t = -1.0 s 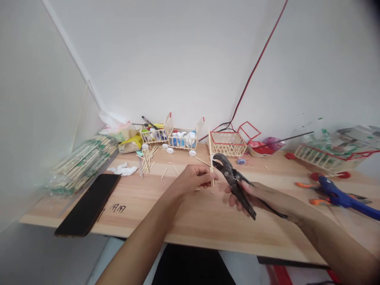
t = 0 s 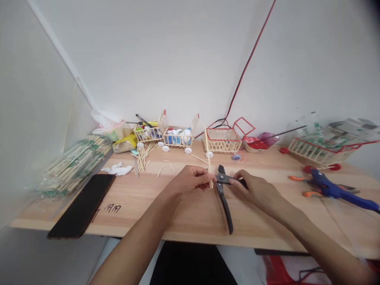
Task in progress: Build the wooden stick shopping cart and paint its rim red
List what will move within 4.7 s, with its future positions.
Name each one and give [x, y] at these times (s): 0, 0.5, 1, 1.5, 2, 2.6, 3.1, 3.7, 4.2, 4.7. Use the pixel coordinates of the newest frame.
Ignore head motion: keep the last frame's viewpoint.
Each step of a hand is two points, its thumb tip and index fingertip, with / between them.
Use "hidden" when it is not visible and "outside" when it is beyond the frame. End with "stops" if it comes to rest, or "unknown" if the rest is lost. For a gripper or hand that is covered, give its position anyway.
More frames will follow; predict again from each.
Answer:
dark metal cutting pliers: [222, 180] [233, 162] [230, 149] [240, 152] [233, 169] [212, 169] [214, 172] [214, 173] [219, 167] [225, 142]
long wooden stick: [208, 157] [220, 161] [208, 147] [217, 150] [215, 137] [208, 144] [208, 151] [209, 152] [206, 142] [205, 139]
short wooden stick pieces: [211, 181] [220, 191] [216, 173] [221, 174] [205, 160] [197, 163] [198, 169] [197, 171] [193, 161] [197, 161]
left hand: [217, 174]/[213, 181] [228, 187]/[227, 195] [222, 173]/[221, 181] [227, 179]/[225, 187] [214, 163]/[209, 170] [204, 166]/[200, 174] [204, 172]/[204, 176] [202, 172]/[202, 175] [198, 161]/[198, 166] [203, 159]/[203, 165]
right hand: [232, 179]/[235, 181] [245, 170]/[251, 176] [232, 173]/[217, 160] [227, 181]/[217, 161] [241, 186]/[231, 184] [219, 182]/[214, 187] [222, 188]/[218, 188] [222, 189]/[218, 188] [225, 180]/[221, 181] [213, 158]/[216, 157]

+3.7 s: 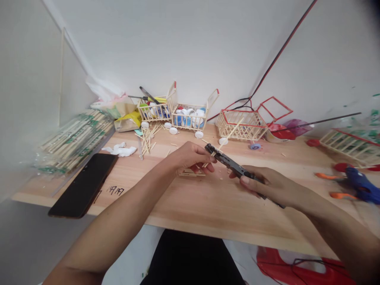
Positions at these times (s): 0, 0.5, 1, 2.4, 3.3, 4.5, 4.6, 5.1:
dark metal cutting pliers: [230, 162] [237, 156] [253, 125] [270, 126] [276, 126] [268, 128] [265, 129] [255, 129]
long wooden stick: [228, 138] [226, 124] [227, 120] [245, 132] [247, 131] [241, 131] [240, 130] [234, 138]
short wooden stick pieces: [210, 158] [207, 147] [213, 147] [231, 155] [233, 155] [230, 158] [228, 158] [224, 152]
left hand: [217, 160]/[216, 164] [214, 147]/[212, 153] [222, 145]/[219, 152] [233, 164]/[232, 171] [236, 166]/[234, 171] [238, 154]/[233, 165] [239, 155]/[232, 164] [235, 155]/[224, 165]
right hand: [239, 181]/[232, 179] [246, 173]/[236, 172] [235, 145]/[235, 143] [238, 142]/[241, 141] [238, 143]/[241, 142] [232, 146]/[237, 145] [231, 146]/[235, 145] [227, 148]/[233, 145]

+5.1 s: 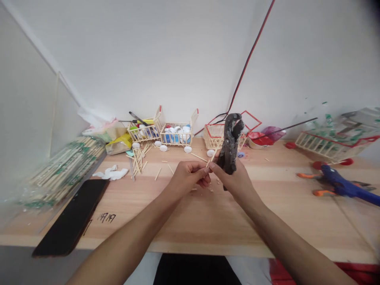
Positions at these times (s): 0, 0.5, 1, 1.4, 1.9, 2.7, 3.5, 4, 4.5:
dark metal cutting pliers: [230, 142] [240, 175] [227, 174] [226, 176] [226, 177] [221, 178] [219, 179] [229, 178] [226, 175]
long wooden stick: [215, 152] [220, 141] [226, 148] [226, 149] [224, 153] [220, 154] [218, 156] [240, 149] [225, 149]
short wooden stick pieces: [207, 166] [206, 163] [209, 170] [209, 172] [208, 175] [207, 174] [205, 176] [208, 174] [211, 171]
left hand: [216, 168]/[210, 178] [212, 167]/[211, 172] [217, 176]/[212, 181] [218, 178]/[213, 183] [220, 181]/[212, 185] [217, 181]/[210, 185] [216, 182]/[208, 185] [221, 182]/[215, 188] [218, 178]/[212, 183]
right hand: [210, 162]/[216, 158] [251, 196]/[247, 194] [234, 191]/[234, 197] [233, 192]/[238, 199] [232, 195]/[240, 202] [226, 192]/[231, 199] [223, 192]/[231, 203] [231, 191]/[240, 188] [228, 189]/[238, 195]

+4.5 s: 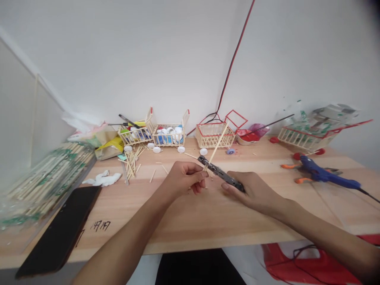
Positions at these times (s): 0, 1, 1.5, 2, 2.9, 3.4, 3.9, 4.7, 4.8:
dark metal cutting pliers: [218, 172] [210, 174] [218, 184] [217, 183] [283, 148] [278, 149] [263, 148] stops
long wooden stick: [216, 147] [206, 154] [213, 164] [213, 159] [213, 159] [217, 155] [223, 162] [236, 160] [236, 161]
short wooden stick pieces: [204, 169] [197, 171] [205, 181] [202, 182] hidden hidden [224, 180] [239, 173] [239, 174]
left hand: [211, 174]/[206, 180] [204, 177]/[199, 179] [215, 187]/[206, 191] [215, 187]/[205, 191] [215, 166]/[213, 173] [216, 172]/[217, 168] [229, 182]/[223, 188] [248, 175]/[241, 177] [248, 176]/[241, 179]
right hand: [221, 184]/[231, 190] [213, 186]/[220, 194] [221, 196]/[230, 208] [220, 196]/[234, 208] [269, 154]/[257, 164] [268, 157]/[258, 171] [253, 157]/[251, 169] [248, 159]/[244, 171] [247, 160]/[243, 171]

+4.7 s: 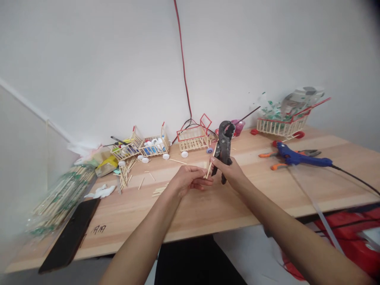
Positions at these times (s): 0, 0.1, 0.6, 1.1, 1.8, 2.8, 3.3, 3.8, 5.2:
dark metal cutting pliers: [223, 147] [223, 148] [219, 149] [214, 152] [220, 148] [221, 148] [214, 152] [215, 151] [185, 167]
long wooden stick: [212, 158] [212, 159] [210, 158] [208, 163] [212, 156] [213, 156] [208, 160] [198, 151] [181, 154]
short wooden stick pieces: [205, 170] [206, 171] [204, 169] [204, 172] [208, 170] [209, 169] [205, 171] [191, 163] [167, 167]
left hand: [211, 171]/[209, 174] [211, 171]/[210, 175] [211, 173]/[209, 176] [211, 172]/[209, 176] [211, 176]/[205, 171] [205, 169]/[207, 170] [209, 172]/[212, 177] [197, 167]/[197, 172] [171, 170]/[172, 175]
right hand: [210, 157]/[213, 167] [209, 158]/[212, 168] [206, 160]/[210, 170] [203, 164]/[209, 172] [207, 160]/[211, 167] [207, 159]/[215, 167] [205, 163]/[212, 170] [208, 161]/[207, 164] [185, 174]/[197, 185]

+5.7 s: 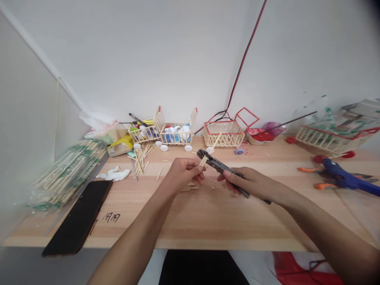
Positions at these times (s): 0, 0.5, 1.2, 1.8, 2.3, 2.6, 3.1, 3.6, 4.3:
dark metal cutting pliers: [220, 166] [221, 166] [220, 166] [218, 168] [216, 170] [216, 171] [220, 170] [216, 169] [245, 156]
long wooden stick: [212, 149] [213, 150] [213, 150] [212, 154] [210, 159] [210, 158] [216, 154] [210, 158] hidden
left hand: [211, 168]/[206, 174] [210, 170]/[207, 174] [206, 170]/[206, 175] [204, 173]/[206, 177] [203, 174]/[204, 180] [203, 175]/[204, 180] [210, 174]/[207, 178] [208, 173]/[203, 176] [199, 165]/[193, 170]
right hand: [223, 175]/[224, 187] [225, 176]/[224, 186] [223, 176]/[227, 187] [222, 178]/[231, 189] [218, 177]/[232, 192] [218, 179]/[232, 192] [221, 180]/[232, 191] [217, 178]/[227, 188] [252, 166]/[249, 183]

